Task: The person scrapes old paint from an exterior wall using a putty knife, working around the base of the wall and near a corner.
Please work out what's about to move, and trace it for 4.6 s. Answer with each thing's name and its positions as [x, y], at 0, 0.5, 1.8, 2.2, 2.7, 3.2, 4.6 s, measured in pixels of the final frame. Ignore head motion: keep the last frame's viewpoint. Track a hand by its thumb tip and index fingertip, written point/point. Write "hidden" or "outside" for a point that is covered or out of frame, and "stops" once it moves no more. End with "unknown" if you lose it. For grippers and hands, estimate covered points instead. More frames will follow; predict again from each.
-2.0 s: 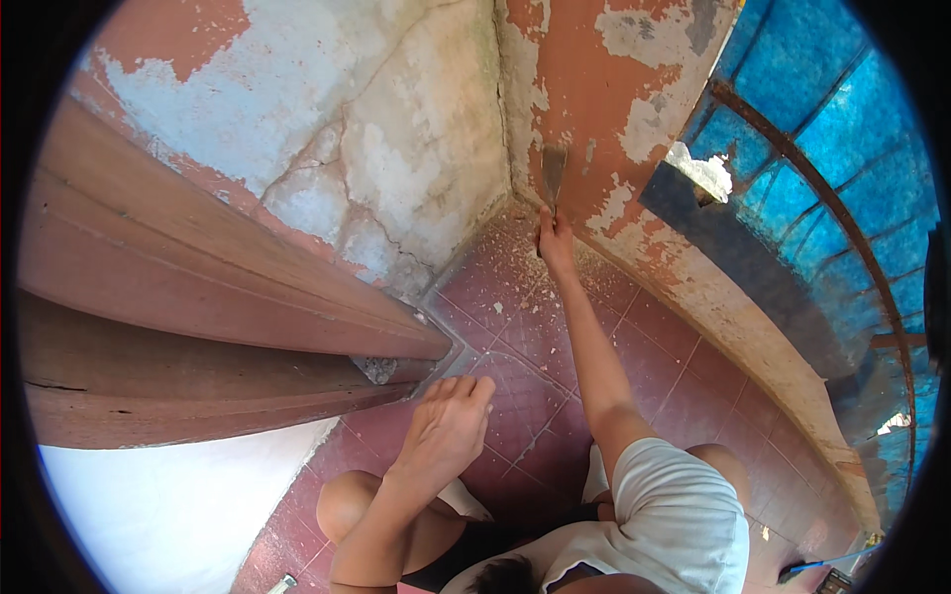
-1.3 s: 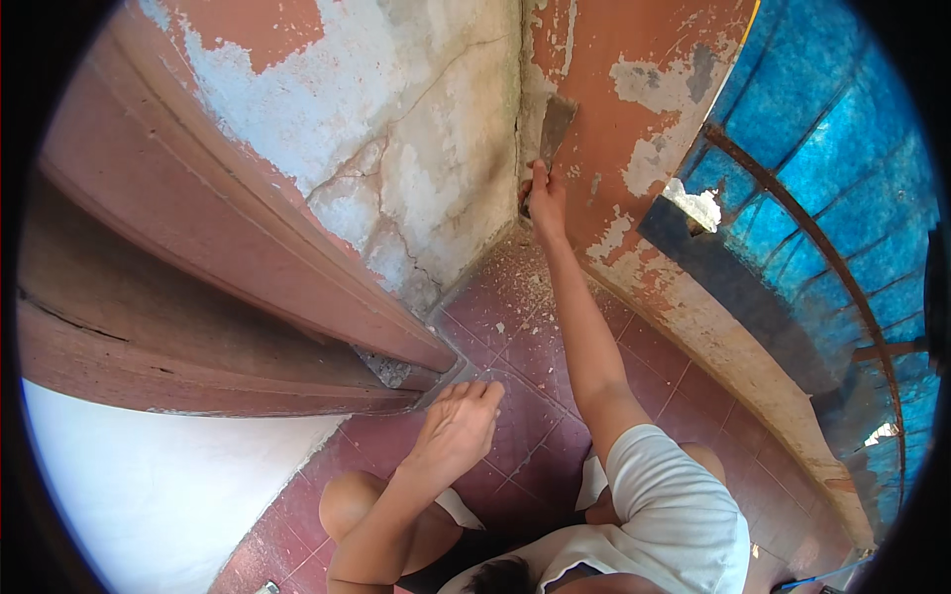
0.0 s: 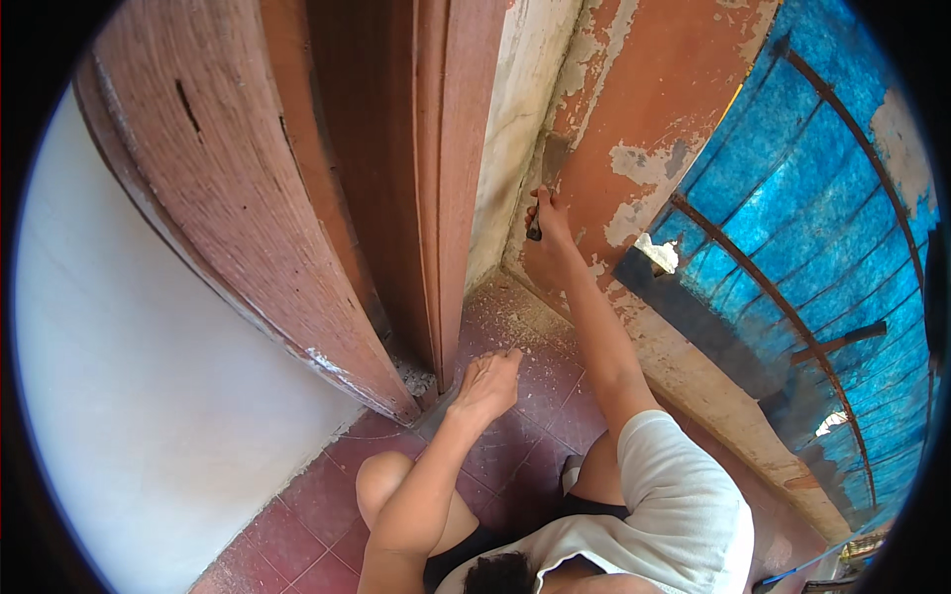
putty knife with black handle: [547, 183] [555, 140] [562, 108] [571, 117] [579, 91] [583, 79] [602, 19]
right hand: [543, 173]/[533, 181] [548, 145]/[537, 153] [562, 101]/[556, 111] [563, 110]/[556, 125] [563, 90]/[558, 103] [572, 80]/[567, 92] [596, 9]/[590, 24]

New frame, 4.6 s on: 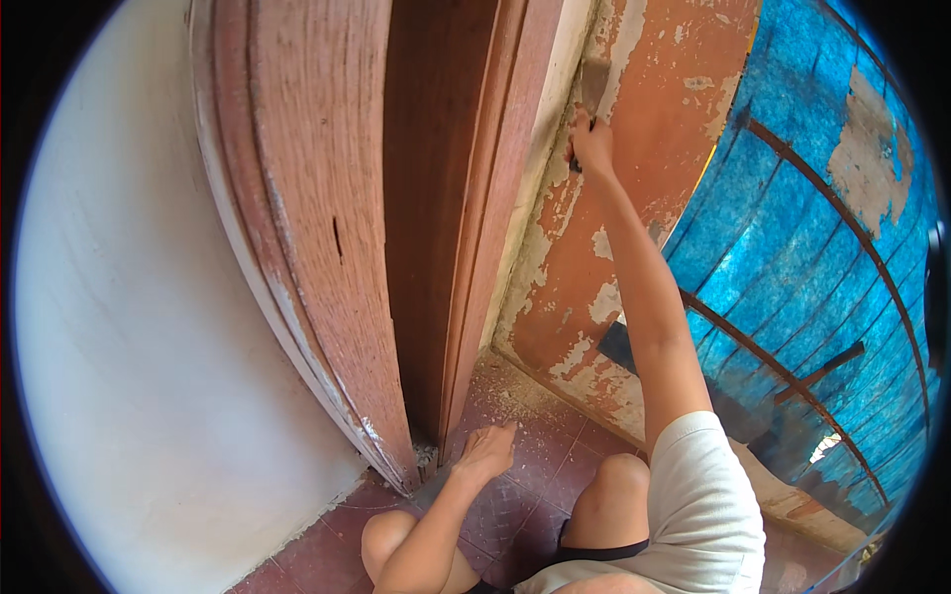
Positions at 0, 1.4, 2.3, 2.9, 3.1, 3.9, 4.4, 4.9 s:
putty knife with black handle: [588, 111] [614, 26] [620, 249] [608, 291] [630, 258] [630, 285] [632, 259] [638, 258]
left hand: [505, 441]/[505, 432] [502, 444]/[503, 434] [529, 441]/[525, 435] [523, 440]/[518, 433] [527, 447]/[523, 440] [518, 443]/[514, 436] stops
right hand: [583, 101]/[578, 116] [604, 16]/[598, 38] [620, 255]/[605, 259] [607, 293]/[589, 311] [629, 261]/[610, 278] [629, 285]/[609, 300] [632, 262]/[611, 278] [637, 259]/[615, 275]

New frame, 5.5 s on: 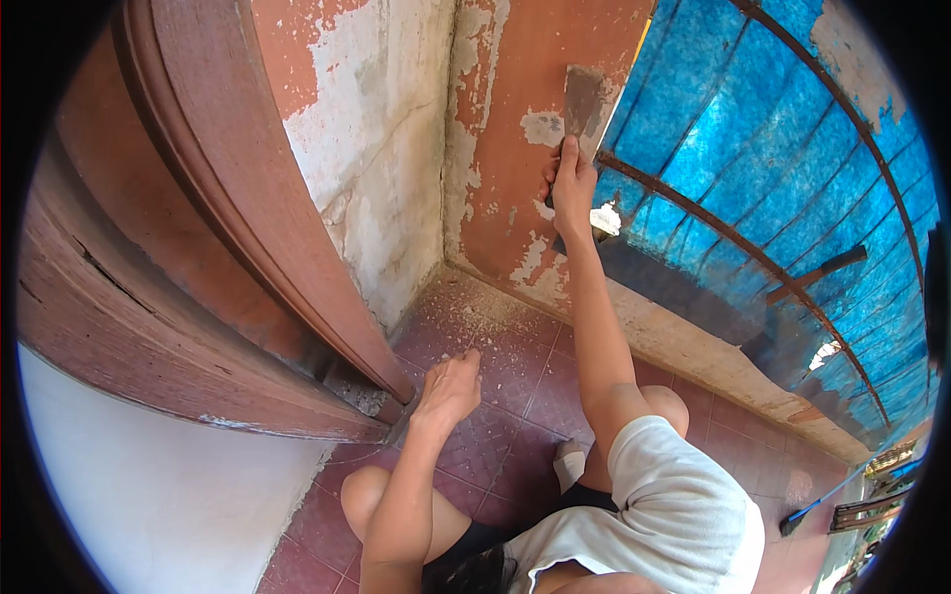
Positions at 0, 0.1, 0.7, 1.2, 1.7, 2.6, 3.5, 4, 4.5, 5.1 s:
putty knife with black handle: [572, 132] [568, 136] [547, 188] [541, 181] [574, 133] [583, 158] [591, 153] [581, 161] [587, 158] [582, 167]
right hand: [573, 133]/[553, 156] [570, 137]/[549, 160] [544, 191]/[532, 210] [538, 180]/[525, 198] [572, 139]/[551, 160] [584, 158]/[561, 177] [592, 153]/[570, 172] [585, 160]/[560, 178] stops

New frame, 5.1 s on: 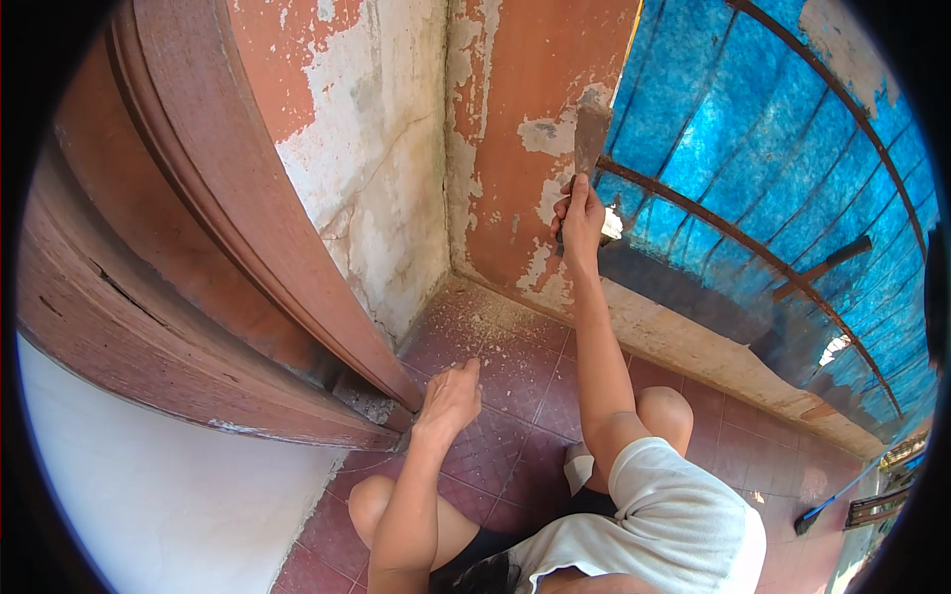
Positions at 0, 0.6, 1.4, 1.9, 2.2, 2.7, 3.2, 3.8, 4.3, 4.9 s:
putty knife with black handle: [582, 171] [589, 161] [585, 168] [596, 147] [588, 145] [600, 120] [612, 77] [616, 65] [623, 39] outside
right hand: [583, 168]/[561, 187] [592, 162]/[568, 180] [586, 168]/[566, 189] [600, 142]/[579, 163] [589, 145]/[568, 167] [602, 122]/[578, 140] [611, 74]/[589, 97] [617, 60]/[595, 84] [624, 37]/[604, 62] outside

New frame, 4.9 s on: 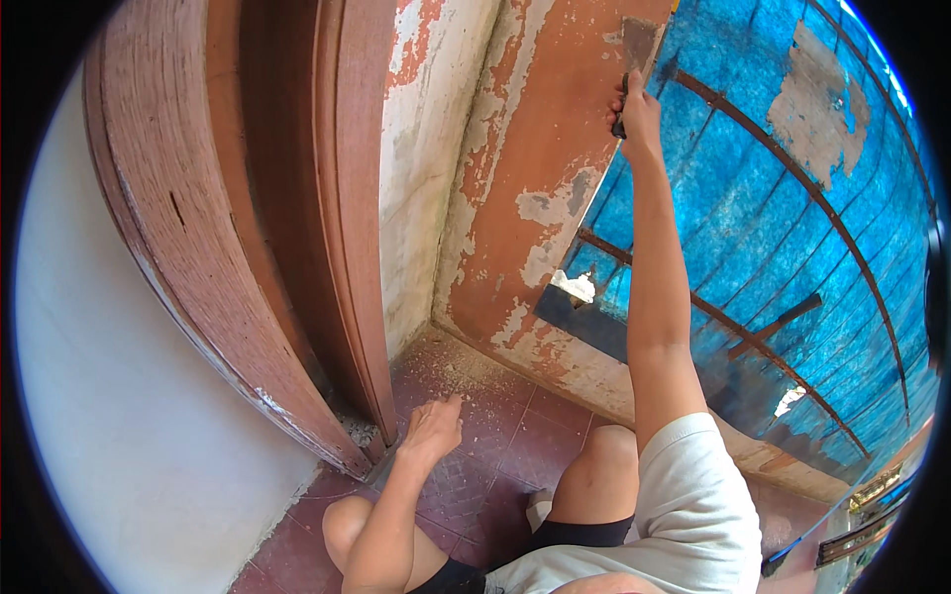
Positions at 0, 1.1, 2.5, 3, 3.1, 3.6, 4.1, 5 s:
putty knife with black handle: [633, 71] [633, 85] [517, 315] [526, 279] [534, 262] [525, 292] [534, 274] [530, 278]
right hand: [634, 65]/[616, 84] [637, 74]/[613, 91] [507, 314]/[505, 315] [520, 280]/[515, 280] [524, 268]/[519, 269] [519, 290]/[515, 293] [526, 276]/[519, 275] [522, 278]/[518, 278]

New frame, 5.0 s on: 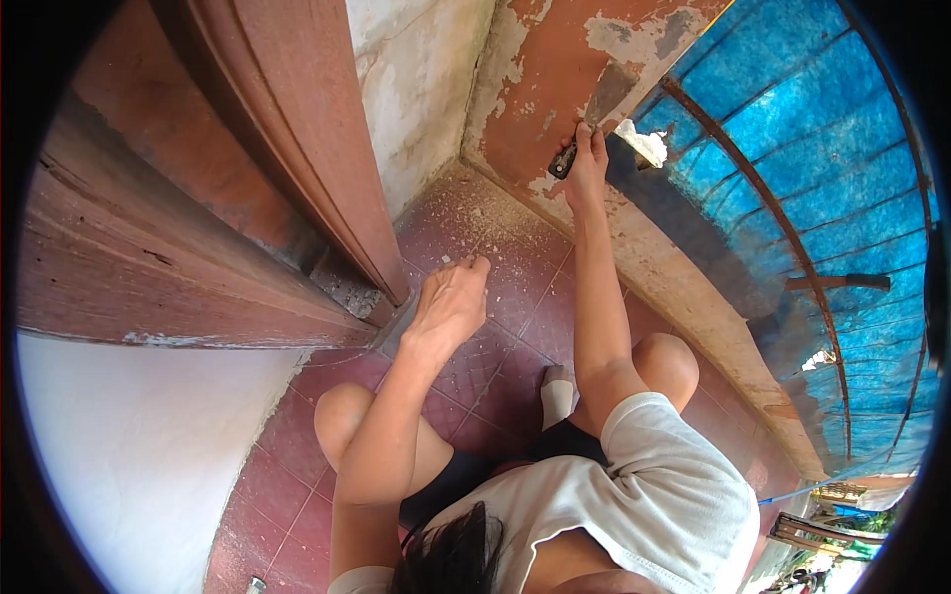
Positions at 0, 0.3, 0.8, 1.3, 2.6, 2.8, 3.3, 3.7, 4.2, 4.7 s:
putty knife with black handle: [590, 122] [590, 128] [586, 131] [594, 119] [595, 126] [599, 119] [602, 118] [609, 105] [607, 125] [610, 111]
right hand: [581, 120]/[575, 120] [577, 130]/[571, 128] [580, 130]/[570, 128] [585, 121]/[576, 119] [587, 125]/[578, 125] [590, 122]/[581, 123] [594, 116]/[584, 115] [599, 106]/[589, 103] [601, 121]/[591, 124] [598, 114]/[591, 114]

